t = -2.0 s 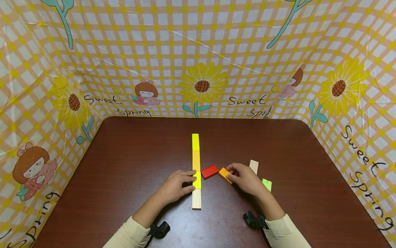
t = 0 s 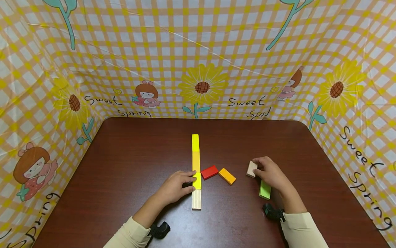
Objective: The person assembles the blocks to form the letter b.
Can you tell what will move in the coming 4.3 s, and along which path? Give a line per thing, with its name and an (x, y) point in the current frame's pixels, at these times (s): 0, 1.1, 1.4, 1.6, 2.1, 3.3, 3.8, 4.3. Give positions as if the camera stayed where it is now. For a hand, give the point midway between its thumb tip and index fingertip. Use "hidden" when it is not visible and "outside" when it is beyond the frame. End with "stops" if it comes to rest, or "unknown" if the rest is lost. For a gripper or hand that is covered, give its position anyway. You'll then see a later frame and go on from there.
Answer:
plain wooden block: (252, 169) (246, 179) (244, 183) (243, 186) (239, 192) (233, 195) stops
light green block: (265, 189) (265, 189) (265, 189) (265, 189) hidden hidden hidden (265, 200)
right hand: (262, 165) (256, 175) (254, 179) (253, 182) (249, 188) (243, 191) (247, 186) (265, 185)

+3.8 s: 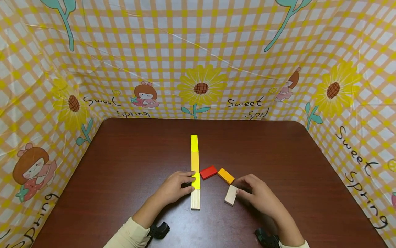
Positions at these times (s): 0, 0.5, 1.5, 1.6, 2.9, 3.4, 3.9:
light green block: hidden (262, 200) (258, 202) (257, 205) (231, 223) (222, 218) (216, 211)
right hand: (246, 186) (264, 185) (266, 196) (265, 199) (239, 218) (231, 213) (226, 207)

